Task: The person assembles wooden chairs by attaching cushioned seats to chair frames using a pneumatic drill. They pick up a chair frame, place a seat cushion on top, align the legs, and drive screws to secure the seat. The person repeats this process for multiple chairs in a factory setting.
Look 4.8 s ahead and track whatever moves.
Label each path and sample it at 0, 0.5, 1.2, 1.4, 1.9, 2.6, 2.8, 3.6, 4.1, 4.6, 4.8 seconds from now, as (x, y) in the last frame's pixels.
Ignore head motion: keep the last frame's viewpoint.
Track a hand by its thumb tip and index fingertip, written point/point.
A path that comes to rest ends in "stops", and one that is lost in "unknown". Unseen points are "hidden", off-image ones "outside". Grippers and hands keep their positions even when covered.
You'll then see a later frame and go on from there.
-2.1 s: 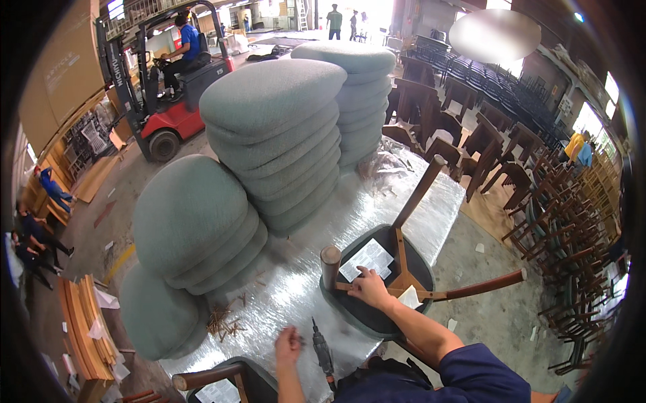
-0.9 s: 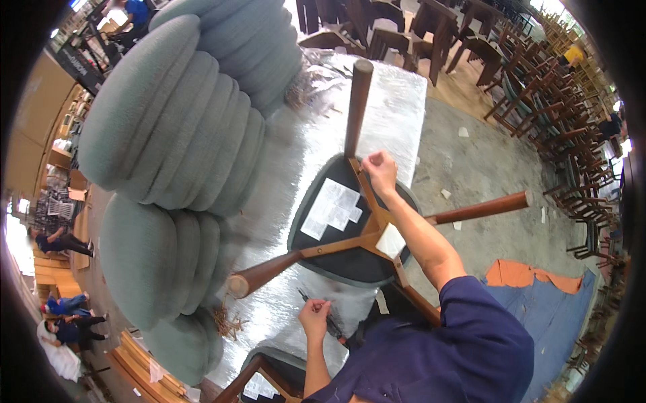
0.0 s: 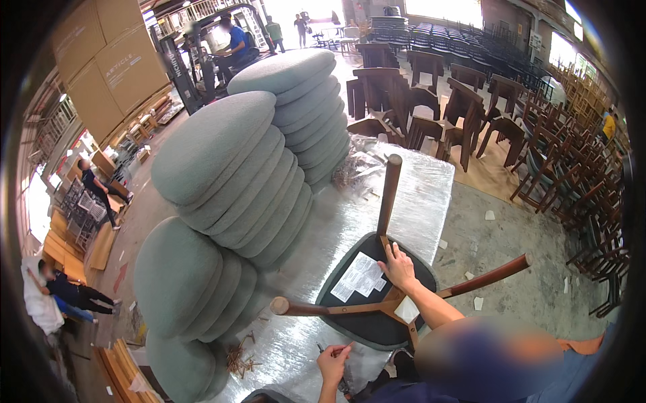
left hand: (349, 347)/(345, 348) (409, 320)/(408, 322) (396, 361)/(390, 356) (398, 364)/(395, 362) (407, 329)/(404, 327) (415, 331)/(412, 324) (401, 344)/(392, 336) (412, 351)/(383, 345) (410, 351)/(389, 343) (414, 342)/(392, 338) (415, 345)/(391, 338)
right hand: (383, 262)/(387, 250) (411, 334)/(409, 327) (451, 293)/(451, 289) (447, 287)/(448, 286) (431, 297)/(433, 294) (416, 305)/(413, 293) (411, 307)/(404, 295) (443, 293)/(431, 276) (441, 297)/(427, 272) (440, 291)/(422, 271) (440, 289)/(427, 268)

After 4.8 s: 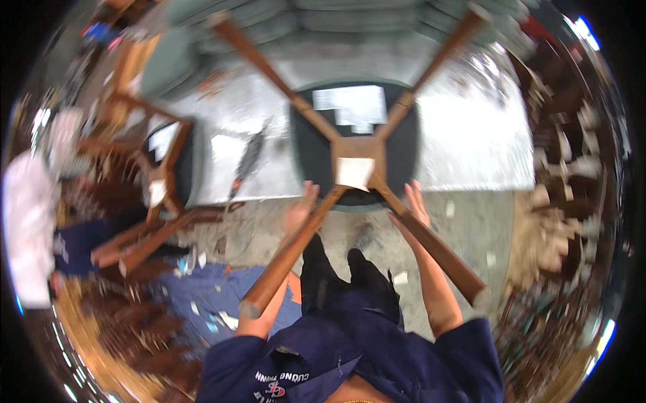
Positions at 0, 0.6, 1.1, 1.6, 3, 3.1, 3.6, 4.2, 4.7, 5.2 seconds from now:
black pneumatic drill with orange collar: (249, 158) (249, 158) (249, 158) (249, 158) (249, 145) (216, 154) (145, 155) (156, 186) (180, 185) (172, 201)
left hand: (322, 217)/(318, 185) (250, 263)/(248, 261) (167, 227)/(156, 217) (165, 214)/(155, 193) (172, 197)/(168, 185) (180, 192)/(170, 168) (135, 168)/(131, 161) (124, 196)/(117, 177) (185, 203)/(190, 197) (192, 203)/(195, 193)
right hand: (395, 215)/(413, 185) (335, 250)/(341, 239) (205, 212)/(200, 185) (200, 212)/(195, 183) (234, 172)/(245, 172) (208, 177)/(220, 172) (139, 200)/(140, 172) (146, 195)/(147, 179) (159, 196)/(160, 179) (156, 208)/(153, 196)

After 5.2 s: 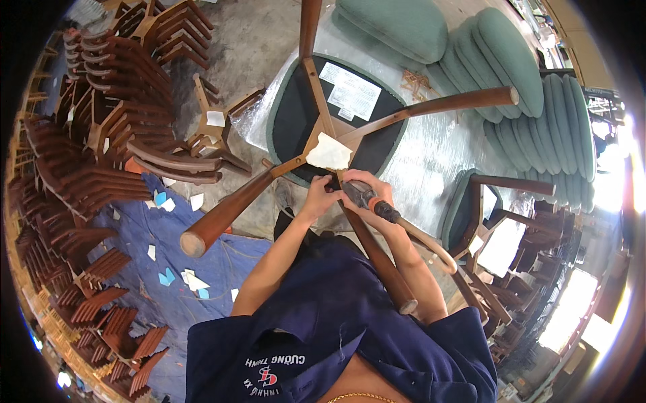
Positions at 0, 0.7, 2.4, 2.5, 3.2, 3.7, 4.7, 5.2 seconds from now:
black pneumatic drill with orange collar: (363, 196) (338, 145) (331, 55) (333, 55) (430, 109) (443, 133) (446, 149) (429, 312)
left hand: (346, 194)/(336, 177) (351, 194)/(338, 177) (326, 175)/(323, 168) (326, 175)/(323, 169) (320, 170)/(319, 168) (315, 170)/(314, 168) (309, 166)/(308, 162) (287, 195)/(287, 194)
right hand: (346, 196)/(350, 177) (315, 156)/(320, 132) (313, 70)/(315, 56) (313, 69)/(316, 56) (404, 105)/(419, 94) (425, 123)/(437, 119) (419, 144)/(445, 122) (415, 302)/(426, 295)

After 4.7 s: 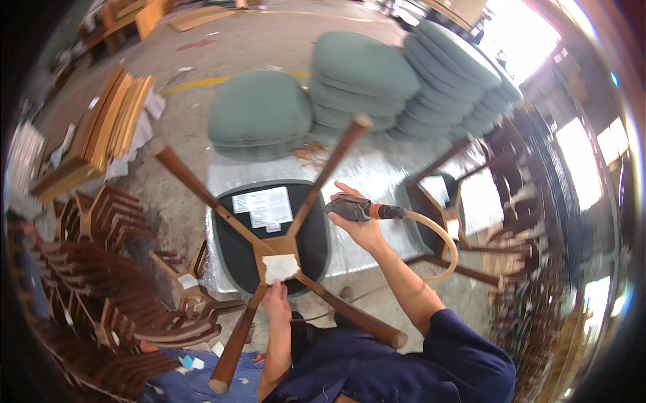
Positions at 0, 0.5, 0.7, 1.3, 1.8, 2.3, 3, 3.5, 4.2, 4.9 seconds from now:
black pneumatic drill with orange collar: (353, 210) (444, 317) (475, 293) (477, 249) (469, 252) (495, 243) (487, 240) (485, 242) (484, 242) (492, 249)
left hand: (277, 281)/(275, 278) (278, 310)/(278, 308) (341, 311)/(339, 310) (436, 261)/(426, 252) (439, 266)/(432, 249) (434, 263)/(427, 248) (433, 264)/(426, 249) (432, 263)/(427, 248) (436, 255)/(428, 247) (402, 184)/(407, 187)
right hand: (333, 219)/(340, 186) (435, 317)/(440, 306) (464, 289)/(472, 282) (466, 246)/(471, 239) (458, 251)/(462, 243) (484, 240)/(488, 232) (478, 241)/(481, 231) (474, 243)/(477, 232) (473, 242)/(482, 227) (481, 242)/(488, 240)

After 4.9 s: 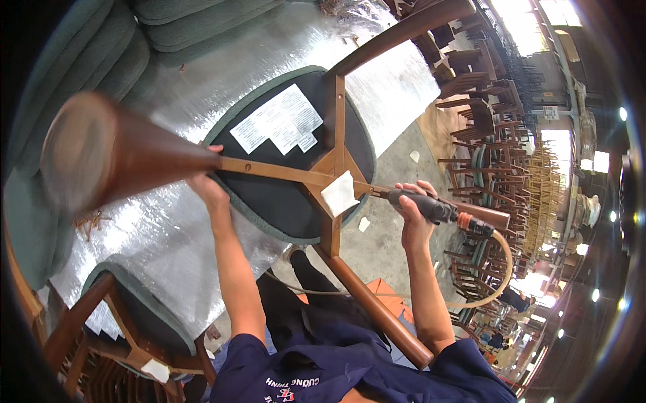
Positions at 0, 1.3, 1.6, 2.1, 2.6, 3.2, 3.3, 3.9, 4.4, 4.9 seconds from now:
black pneumatic drill with orange collar: (431, 208) (446, 220) (451, 250) (416, 277) (418, 257) (380, 233) (367, 241) (380, 235) (378, 244) (377, 243)
left hand: (200, 157)/(217, 148) (381, 200)/(383, 189) (351, 175)/(347, 168) (369, 181)/(366, 169) (376, 185)/(376, 181) (373, 180)/(373, 179) (373, 186)/(374, 185) (393, 219)/(396, 194) (382, 266)/(399, 251) (392, 254)/(399, 235)
right hand: (404, 199)/(420, 181) (421, 209)/(440, 185) (426, 236)/(448, 215) (397, 271)/(408, 252) (394, 256)/(406, 233) (358, 236)/(366, 213) (351, 240)/(357, 218) (355, 239)/(364, 217) (351, 242)/(360, 220) (345, 241)/(355, 216)

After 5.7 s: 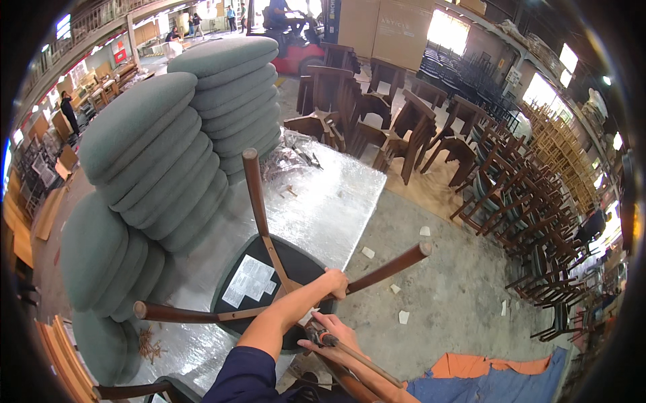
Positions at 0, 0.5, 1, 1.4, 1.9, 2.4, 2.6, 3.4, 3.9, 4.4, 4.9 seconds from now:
black pneumatic drill with orange collar: (318, 333) (319, 328) (323, 329) (320, 345) (325, 353) (326, 357) (330, 348) (362, 302) (354, 307) (335, 310) (297, 294)
left hand: (336, 300)/(337, 290) (337, 297)/(336, 286) (338, 295)/(335, 286) (318, 268)/(308, 264) (278, 238)/(270, 240) (279, 240)/(271, 241) (279, 240)/(273, 240) (280, 241)/(277, 239) (280, 242)/(277, 240) (280, 272)/(272, 259) (311, 305)/(311, 281)
right hand: (304, 342)/(315, 315) (325, 336)/(318, 322) (310, 337)/(309, 318) (306, 346)/(306, 327) (310, 352)/(308, 334) (309, 351)/(311, 338) (311, 348)/(312, 335) (341, 303)/(351, 287) (331, 309)/(336, 297) (323, 311)/(326, 294) (288, 292)/(296, 285)

